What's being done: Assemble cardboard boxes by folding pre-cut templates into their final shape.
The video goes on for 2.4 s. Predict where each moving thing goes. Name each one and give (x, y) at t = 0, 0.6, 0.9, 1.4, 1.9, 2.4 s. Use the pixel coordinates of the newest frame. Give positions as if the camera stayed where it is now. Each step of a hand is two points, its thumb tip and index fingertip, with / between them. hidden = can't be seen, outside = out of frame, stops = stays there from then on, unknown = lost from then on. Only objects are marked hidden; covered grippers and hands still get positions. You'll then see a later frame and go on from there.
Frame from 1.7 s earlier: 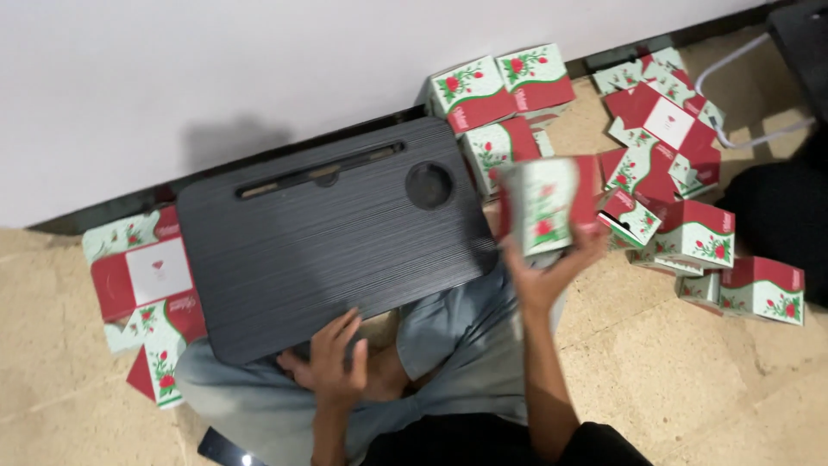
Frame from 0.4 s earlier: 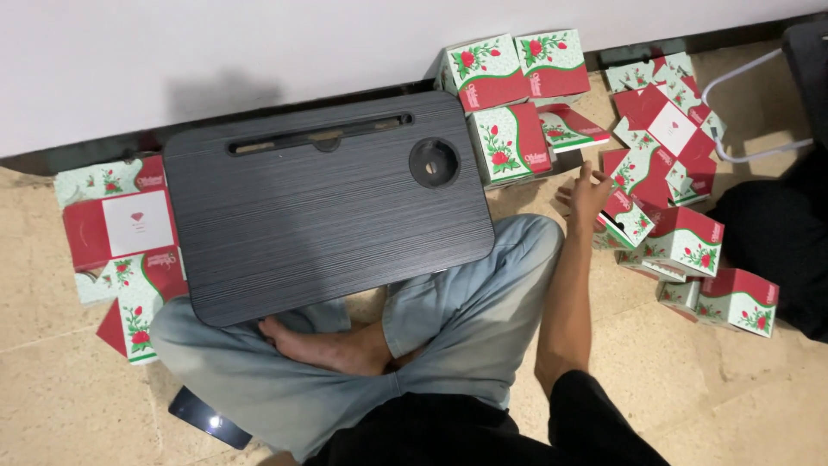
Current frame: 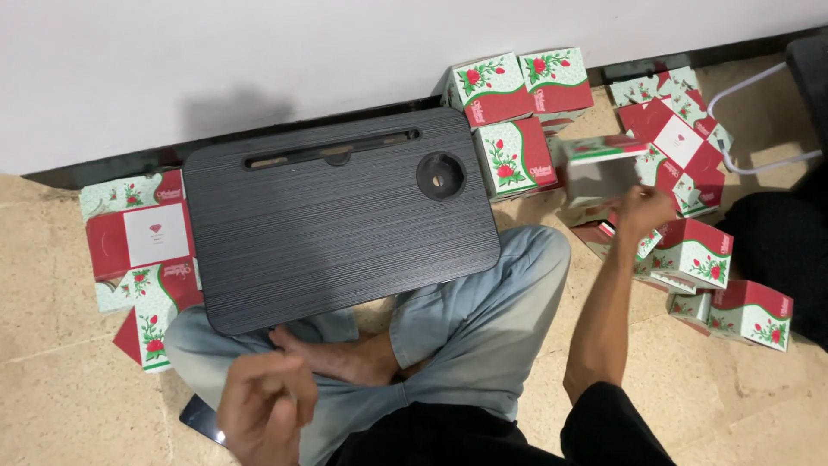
red and green floral box: (600, 175) (413, 206) (385, 207) (384, 210) (375, 220) (374, 224)
left hand: (286, 392)/(294, 367) (382, 257)/(341, 203) (347, 238)/(327, 197) (341, 240)/(331, 217) (350, 275)/(342, 232) (338, 273)/(351, 267)
right hand: (642, 196)/(636, 189) (476, 221)/(474, 219) (425, 228)/(422, 237) (411, 231)/(426, 188) (429, 246)/(420, 207) (419, 252)/(413, 238)

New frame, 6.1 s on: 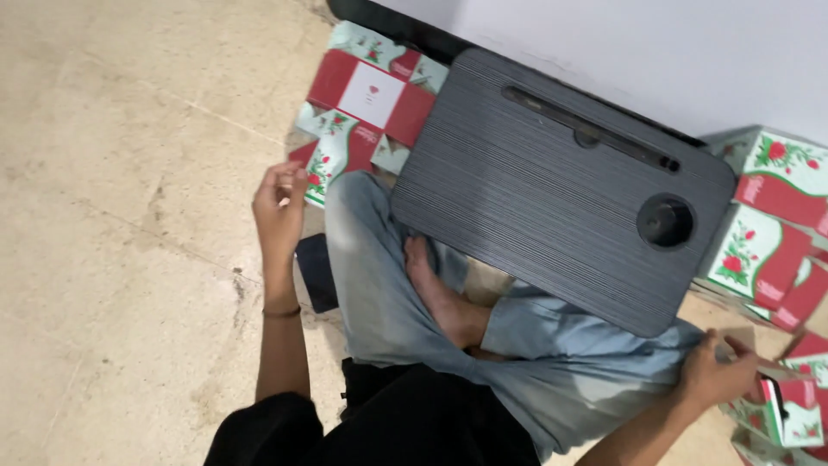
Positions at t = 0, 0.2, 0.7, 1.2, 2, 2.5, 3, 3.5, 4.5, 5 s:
pre-cut cardboard box template: (362, 110) (362, 110) (362, 110) (362, 110) (360, 107) (362, 95) (441, 140) (544, 224) (522, 201) (510, 202)
left hand: (303, 176)/(304, 174) (309, 192)/(285, 189) (315, 177)/(299, 173) (311, 173)/(296, 175) (293, 167)/(292, 163) (284, 170)/(293, 173) (394, 245)/(407, 246) (448, 253)/(452, 262) (590, 289)/(581, 283) (593, 279)/(577, 277)
right hand: (715, 329)/(733, 337) (714, 328)/(727, 336) (716, 330)/(726, 337) (716, 333)/(726, 338) (717, 332)/(727, 337) (719, 333)/(727, 337) (748, 375)/(759, 375) (691, 322)/(688, 302) (608, 282)/(628, 300) (606, 283)/(639, 294)

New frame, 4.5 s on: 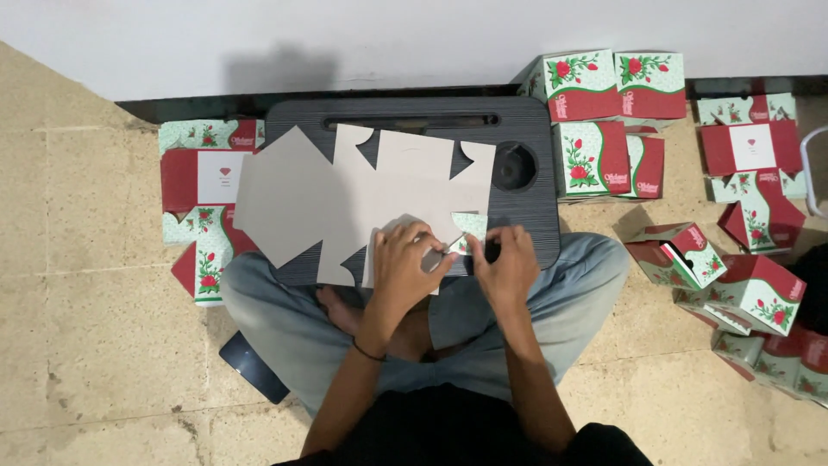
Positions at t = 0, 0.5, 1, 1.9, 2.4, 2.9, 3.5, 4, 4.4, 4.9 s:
pre-cut cardboard box template: (375, 205) (365, 211) (370, 211) (364, 226) (348, 235) (388, 221) (455, 209) (456, 201) (456, 198) (458, 192)
left hand: (448, 255)/(441, 253) (449, 244)/(436, 249) (412, 289)/(418, 274) (398, 253)/(401, 237) (349, 294)/(366, 282) (356, 296)/(364, 283) (432, 258)/(431, 253) (435, 226)/(429, 213) (433, 223)/(428, 210) (378, 280)/(391, 242)
right hand: (468, 238)/(491, 244) (464, 241)/(492, 236) (477, 248)/(458, 249) (413, 246)/(456, 235) (462, 247)/(481, 230) (519, 242)/(516, 243) (554, 241)/(593, 241) (464, 230)/(491, 208) (443, 229)/(474, 213) (454, 234)/(427, 226)

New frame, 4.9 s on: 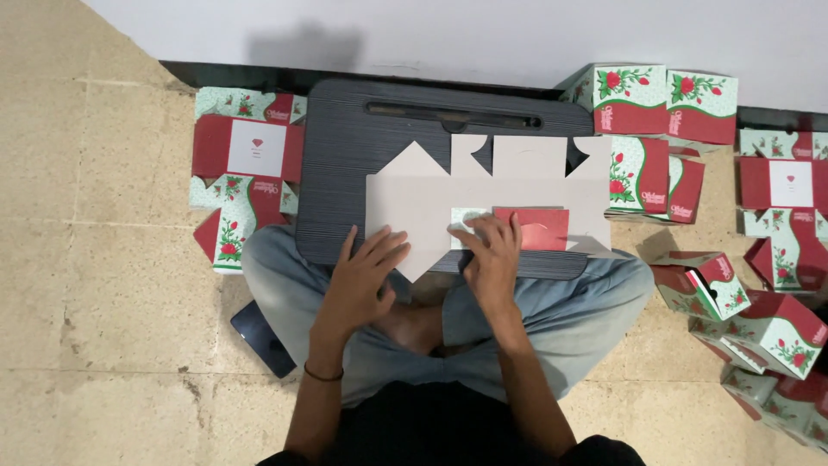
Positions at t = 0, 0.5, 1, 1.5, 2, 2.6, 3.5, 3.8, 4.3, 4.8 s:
pre-cut cardboard box template: (485, 205) (486, 195) (489, 198) (484, 201) (426, 273) (498, 254) (495, 228) stops
left hand: (394, 285)/(412, 248) (412, 230)/(389, 199) (398, 227)/(365, 200) (350, 248)/(365, 216) (319, 267)/(303, 242) (377, 286)/(390, 277) (389, 233)/(378, 220) (386, 232)/(379, 220) (382, 234)/(388, 238) (388, 268)/(409, 258)
right hand: (477, 247)/(450, 236) (431, 234)/(451, 223) (445, 228)/(464, 227) (434, 251)/(439, 243) (524, 336)/(498, 326) (601, 220)/(600, 215) (397, 249)/(414, 234) (396, 245)/(417, 235) (429, 286)/(438, 259) (469, 279)/(451, 265)

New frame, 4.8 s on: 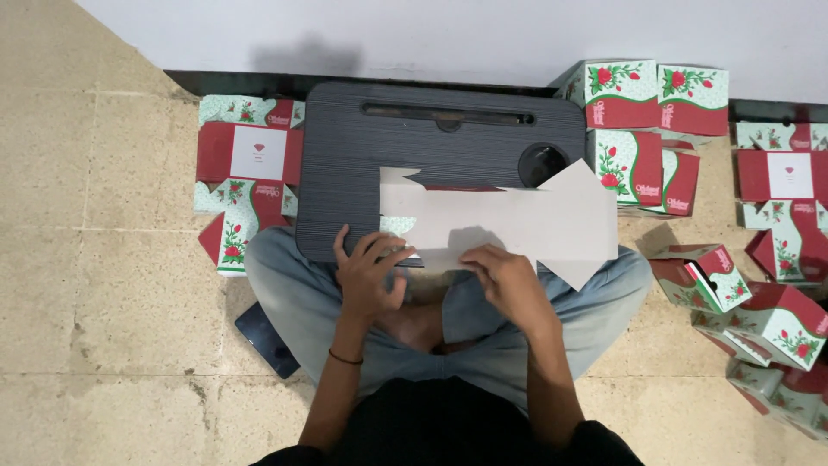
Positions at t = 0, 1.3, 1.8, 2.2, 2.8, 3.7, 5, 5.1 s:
pre-cut cardboard box template: (499, 225) (497, 221) (455, 215) (414, 214) (409, 212) (384, 207) (369, 197) (370, 197)
left hand: (397, 264)/(417, 253) (433, 243)/(416, 232) (391, 235)/(378, 242) (348, 233)/(341, 230) (418, 238)/(411, 237) (404, 240)/(391, 242) (415, 230)/(413, 228) (415, 231)/(414, 226)
right hand: (477, 272)/(458, 259) (500, 252)/(532, 214) (492, 274)/(475, 255) (451, 262)/(443, 255) (424, 241)/(445, 222) (472, 266)/(467, 257) (470, 234)/(493, 224) (486, 237)/(501, 227)

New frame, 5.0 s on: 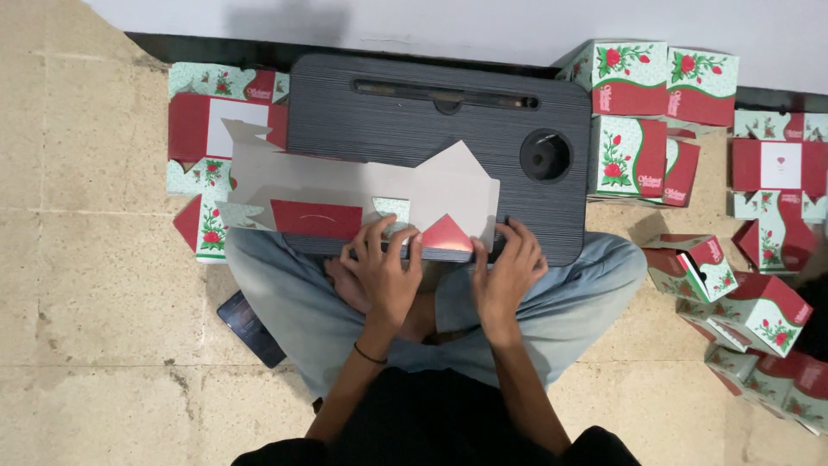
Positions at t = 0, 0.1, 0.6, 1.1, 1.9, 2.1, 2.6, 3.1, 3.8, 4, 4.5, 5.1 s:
pre-cut cardboard box template: (369, 198) (370, 199) (385, 197) (436, 247) (458, 257) (444, 218) (352, 194) (385, 188) (392, 189) (391, 185) (388, 191) (390, 182)
left hand: (418, 235)/(416, 233) (418, 237)/(417, 231) (418, 265)/(420, 259) (492, 337)/(501, 300) (337, 231)/(341, 226) (321, 249)/(318, 243) (422, 317)/(397, 303) (390, 241)/(377, 206) (423, 217)/(421, 224) (422, 218)/(422, 224) (419, 231)/(418, 207) (353, 235)/(342, 203)
right hand: (475, 239)/(500, 229) (491, 242)/(508, 232) (514, 282)/(517, 273) (458, 308)/(462, 299) (465, 292)/(451, 301) (472, 293)/(446, 295) (479, 302)/(490, 294) (493, 269)/(488, 259) (485, 234)/(485, 233) (482, 231)/(480, 232) (469, 233)/(459, 229) (471, 236)/(462, 233)

